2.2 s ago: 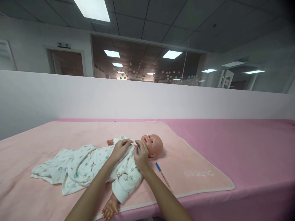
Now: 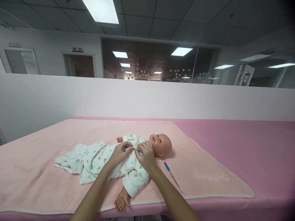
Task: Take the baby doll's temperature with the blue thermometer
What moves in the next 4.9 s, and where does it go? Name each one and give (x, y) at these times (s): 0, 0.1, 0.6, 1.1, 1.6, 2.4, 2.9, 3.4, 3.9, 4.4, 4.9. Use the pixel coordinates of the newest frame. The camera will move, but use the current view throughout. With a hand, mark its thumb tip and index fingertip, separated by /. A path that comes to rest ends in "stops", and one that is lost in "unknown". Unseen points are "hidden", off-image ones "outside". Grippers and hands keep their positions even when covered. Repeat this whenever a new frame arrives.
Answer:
blue-tipped thermometer: (173, 176) (173, 176) (173, 176) (173, 176) (173, 176) (173, 177) (155, 144) hidden hidden hidden hidden
left hand: (133, 148)/(134, 147) (133, 148)/(133, 147) (123, 149)/(123, 154) (122, 154)/(120, 155) (122, 155)/(121, 155) (140, 137)/(141, 135) (138, 138)/(138, 136) (134, 135)/(134, 133) (132, 130)/(135, 131) (134, 138)/(129, 141) (133, 140)/(128, 143)
right hand: (136, 148)/(137, 151) (136, 148)/(136, 151) (137, 147)/(138, 150) (137, 147)/(138, 151) (138, 147)/(138, 150) (177, 180)/(177, 179) (160, 146)/(158, 146) (144, 144)/(140, 142) (145, 145)/(141, 142) (142, 145)/(139, 145) (145, 147)/(143, 149)

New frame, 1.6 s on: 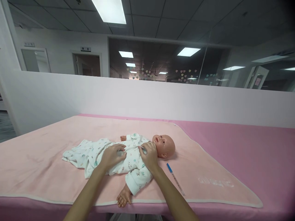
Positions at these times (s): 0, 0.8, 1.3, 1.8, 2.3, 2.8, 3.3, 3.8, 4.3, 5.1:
blue-tipped thermometer: (175, 178) (176, 179) (158, 144) hidden hidden hidden hidden hidden hidden hidden
left hand: (125, 153)/(125, 154) (144, 137)/(145, 135) (141, 138)/(141, 136) (138, 135)/(137, 132) (136, 129)/(139, 130) (137, 137)/(132, 140) (137, 140)/(131, 142) stops
right hand: (141, 147)/(141, 150) (179, 183)/(180, 182) (164, 147)/(161, 147) (148, 144)/(143, 142) (149, 145)/(144, 142) (145, 145)/(142, 144) (149, 147)/(146, 149) (161, 132)/(160, 138) (162, 135)/(159, 137) (164, 135)/(160, 136)

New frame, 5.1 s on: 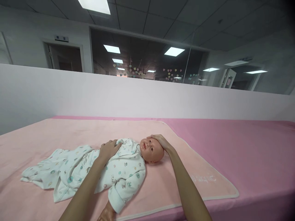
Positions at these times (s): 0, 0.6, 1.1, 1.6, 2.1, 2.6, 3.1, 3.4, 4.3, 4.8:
left hand: (121, 143)/(119, 144) (120, 143)/(119, 143) (120, 143)/(119, 143) (119, 143)/(116, 141) (131, 148)/(132, 143) (126, 138)/(124, 147) (127, 138)/(124, 147) (128, 138)/(123, 148) (127, 137)/(123, 147) (130, 143)/(127, 152)
right hand: (151, 136)/(147, 138) (152, 136)/(148, 136) (152, 135)/(148, 137) (154, 135)/(150, 135) (159, 133)/(156, 132) (128, 152)/(126, 155) (129, 149)/(129, 147) (129, 149)/(129, 147) (130, 149)/(128, 149) (141, 137)/(141, 139)

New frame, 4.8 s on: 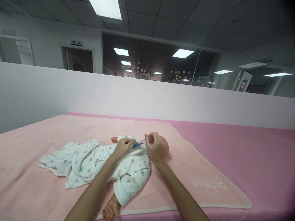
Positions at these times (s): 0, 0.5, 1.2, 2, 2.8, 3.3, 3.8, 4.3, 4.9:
blue-tipped thermometer: (142, 142) (141, 134) (136, 136) (137, 136) (134, 140) (134, 140) (136, 137) (143, 131) (170, 179)
left hand: (136, 140)/(132, 149) (133, 138)/(135, 138) (127, 134)/(127, 132) (126, 133)/(126, 135) (126, 133)/(122, 142) (126, 133)/(121, 143) (126, 133)/(126, 137) (131, 137)/(134, 136) (142, 156)/(144, 148)
right hand: (147, 136)/(147, 138) (153, 134)/(153, 133) (148, 139)/(146, 136) (149, 138)/(148, 135) (148, 138)/(146, 137) (148, 138)/(145, 138) (148, 137)/(147, 136) (147, 124)/(140, 131) (174, 180)/(164, 177)

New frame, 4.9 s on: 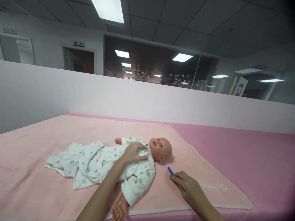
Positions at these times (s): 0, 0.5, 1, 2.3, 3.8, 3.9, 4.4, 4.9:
left hand: (148, 158)/(149, 150) (143, 151)/(147, 150) (143, 151)/(146, 147) (137, 160)/(142, 145) (133, 154)/(135, 154) (133, 154)/(134, 154) (133, 156)/(135, 154) (120, 162)/(127, 151)
right hand: (179, 182)/(169, 178) (150, 147)/(142, 141) (146, 152)/(141, 145) (139, 152)/(134, 147) (137, 152)/(135, 153) (137, 152)/(135, 153) (138, 151)/(136, 152) (120, 159)/(119, 156)

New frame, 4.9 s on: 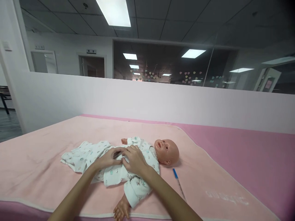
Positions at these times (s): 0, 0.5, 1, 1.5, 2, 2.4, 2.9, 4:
left hand: (123, 162)/(130, 152) (122, 160)/(127, 158) (122, 159)/(126, 157) (122, 158)/(126, 158) (123, 159)/(124, 159) (123, 159)/(123, 159) (122, 156)/(123, 156) (151, 145)/(150, 148)
right hand: (124, 159)/(122, 157) (127, 156)/(125, 157) stops

